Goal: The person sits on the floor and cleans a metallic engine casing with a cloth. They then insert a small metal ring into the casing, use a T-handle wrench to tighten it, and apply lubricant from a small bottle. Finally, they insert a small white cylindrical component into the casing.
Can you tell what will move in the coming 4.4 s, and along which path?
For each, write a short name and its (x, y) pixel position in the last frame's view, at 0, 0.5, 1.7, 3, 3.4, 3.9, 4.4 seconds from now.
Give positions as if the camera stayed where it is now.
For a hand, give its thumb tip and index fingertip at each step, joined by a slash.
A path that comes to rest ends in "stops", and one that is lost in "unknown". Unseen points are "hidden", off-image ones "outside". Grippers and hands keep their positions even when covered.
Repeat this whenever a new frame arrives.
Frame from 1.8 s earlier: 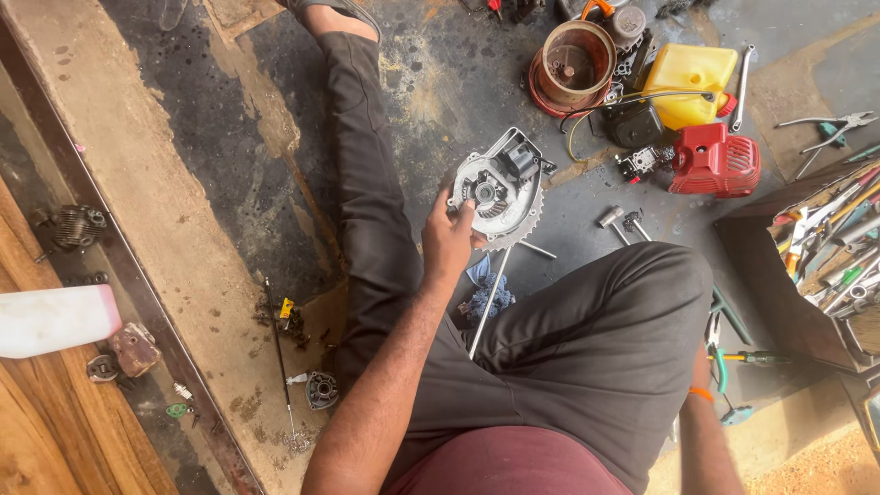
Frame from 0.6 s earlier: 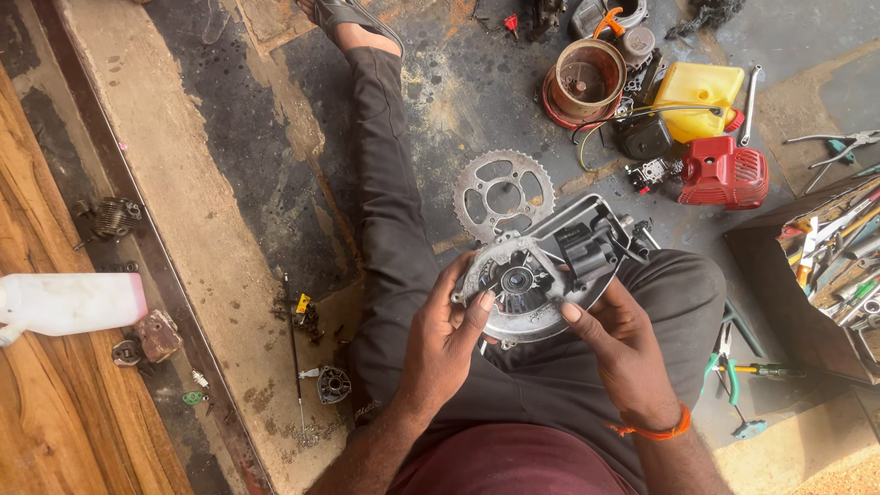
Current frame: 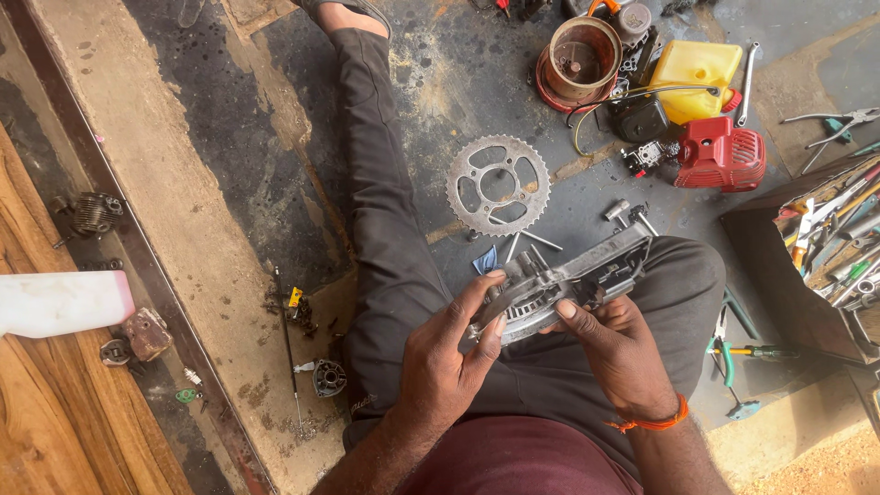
silver metal engine casing: (557, 286) (535, 282) (468, 329) (524, 172) (510, 180) stops
left hand: (502, 324)/(490, 274) (499, 319)/(478, 270) (467, 337)/(457, 316) (310, 368)/(305, 355) (309, 365)/(300, 363) (303, 360)/(297, 361) (311, 345)/(305, 351)
right hand: (567, 307)/(556, 292) (557, 308)/(544, 288) (500, 344)/(493, 320) (591, 169)/(588, 184) (612, 217)/(595, 221) (569, 272)/(555, 270) (561, 269)/(556, 269)

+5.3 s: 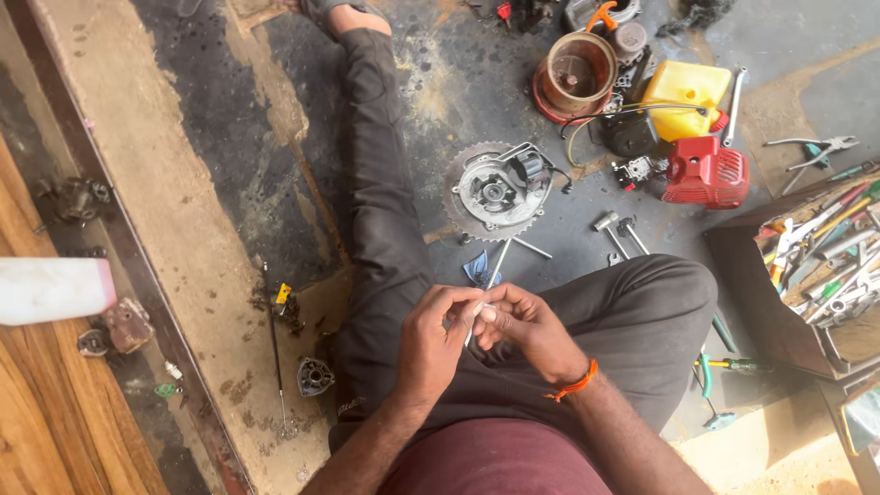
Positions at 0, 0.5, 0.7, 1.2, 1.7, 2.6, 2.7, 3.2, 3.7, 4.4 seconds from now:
silver metal engine casing: (505, 187) (505, 187) (505, 187) (505, 187) (505, 187) (525, 262) (524, 266) (532, 266) (530, 264) (536, 257)
small white tube with nozzle: (478, 309) (506, 319) (507, 297) (552, 266) (556, 259) (579, 285) (565, 287) (534, 279) (524, 283) (523, 286)
left hand: (475, 305)/(475, 289) (489, 321)/(491, 313) (494, 290)/(484, 303) (457, 258)/(455, 263) (474, 167)/(461, 166) (488, 268)/(494, 232) (487, 260)/(495, 239) (491, 255)/(504, 254) (498, 258)/(507, 255) (501, 262)/(508, 251)
right hand: (492, 308)/(479, 306) (514, 315)/(505, 322) (524, 295)/(515, 300) (563, 268)/(553, 269) (568, 261)/(556, 262) (590, 292)/(577, 280) (574, 297)/(565, 282) (539, 289)/(539, 270) (532, 290)/(531, 276) (533, 293)/(534, 279)

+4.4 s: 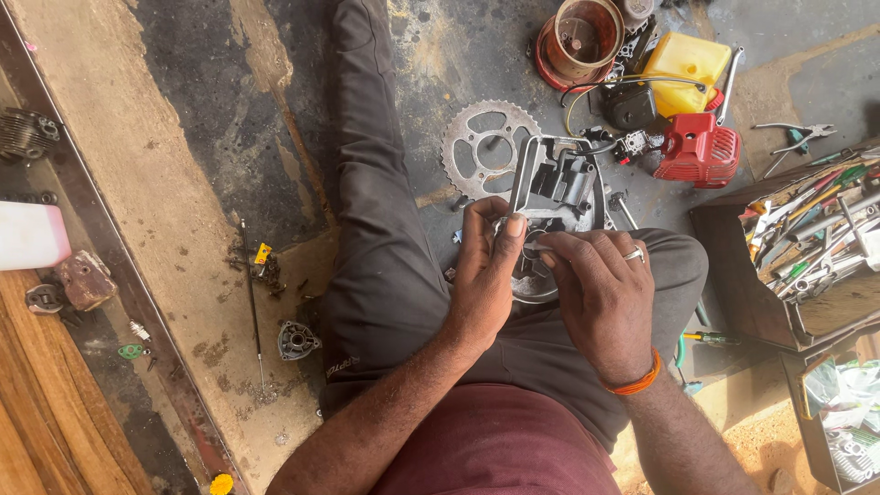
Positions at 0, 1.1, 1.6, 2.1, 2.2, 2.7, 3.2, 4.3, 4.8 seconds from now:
small white tube with nozzle: (535, 247) (541, 254) (552, 249) (554, 241) (556, 240) (548, 238) (539, 246) (543, 261) (537, 246)
right hand: (544, 255)/(547, 240) (546, 262)/(547, 244) (564, 255)/(563, 239) (568, 248)/(568, 234) (567, 247)/(568, 232) (560, 245)/(559, 230) (555, 254)/(555, 238) (555, 269)/(556, 256) (549, 255)/(551, 241)

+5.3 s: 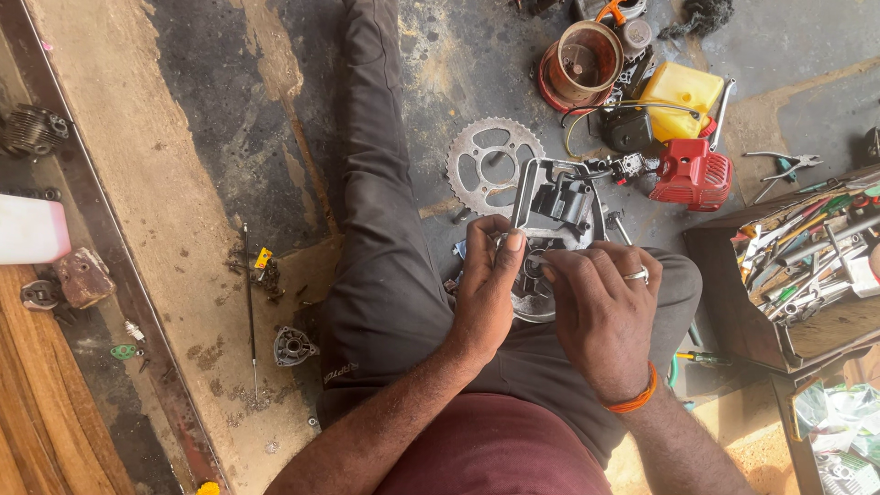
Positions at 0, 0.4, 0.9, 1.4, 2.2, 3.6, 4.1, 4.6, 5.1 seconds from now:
silver metal engine casing: (553, 235) (548, 234) (551, 236) (554, 236) (552, 234) (541, 233) (531, 231) (550, 243) (561, 254)
small white tube with nozzle: (538, 260) (532, 277) (533, 263) (536, 265) (546, 273) (635, 247) (647, 256) (640, 257) (634, 260)
left hand: (510, 236)/(517, 232) (505, 237)/(513, 231) (504, 238)/(514, 235) (508, 237)/(518, 233) (514, 238)/(516, 234) (496, 226)/(502, 222) (475, 211)/(495, 207) (501, 217)/(539, 227) (507, 221)/(534, 225)
right hand: (550, 268)/(552, 254) (542, 282)/(543, 269) (545, 272)/(545, 259) (549, 273)/(550, 259) (558, 282)/(559, 268) (640, 256)/(629, 255) (658, 263)/(647, 266) (651, 264)/(640, 268) (645, 266)/(632, 267)

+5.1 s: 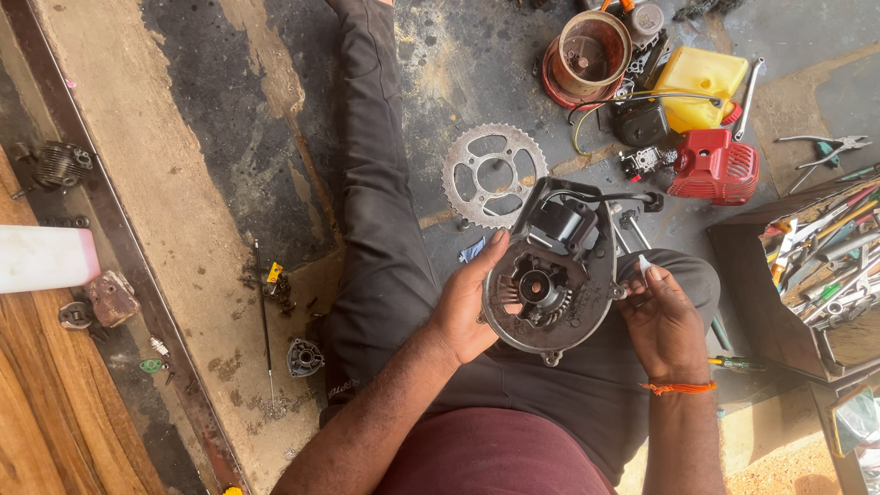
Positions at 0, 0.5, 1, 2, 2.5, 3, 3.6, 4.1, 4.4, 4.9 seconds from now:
silver metal engine casing: (553, 269) (502, 170) stops
small white tube with nozzle: (645, 265) (635, 266) (634, 265) (629, 254) (573, 270) (587, 265) (544, 285) (553, 279) (551, 279) (494, 299)
left hand: (498, 235)/(528, 237) (480, 156)/(474, 156) (475, 151)/(460, 151) (230, 279)/(233, 287) (277, 299)/(272, 298) (299, 392)/(293, 393) (329, 319)/(324, 316) (278, 320)/(275, 322) (287, 299)/(287, 296) (493, 313)/(495, 295)
right hand: (656, 271)/(642, 273) (648, 272)/(636, 274) (646, 272)/(633, 272) (641, 261)/(631, 273) (587, 273)/(584, 283) (605, 278)/(601, 287) (555, 297)/(547, 293) (566, 286)/(555, 290) (561, 289)/(554, 286) (503, 315)/(498, 310)

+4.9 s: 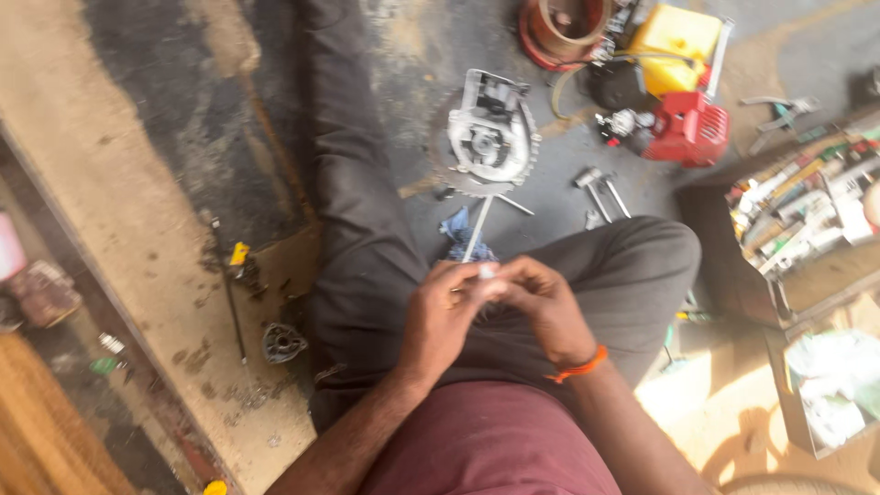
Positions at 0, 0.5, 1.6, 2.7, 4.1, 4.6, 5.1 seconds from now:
small white tube with nozzle: (488, 271) (274, 240) (441, 255) (479, 278) (457, 276) stops
blue cloth rag: (465, 237) (465, 237) (459, 255) (453, 248) stops
left hand: (490, 285)/(491, 267) (289, 243)/(284, 231) (437, 264)/(445, 246) (473, 288)/(477, 276) (455, 281)/(455, 280) (454, 275)/(458, 286) (455, 281)/(449, 294)
right hand: (497, 286)/(491, 282) (534, 294)/(537, 276) (459, 238)/(454, 226) (494, 287)/(485, 269) (467, 283)/(476, 271) (472, 286)/(473, 274) (467, 286)/(467, 279)

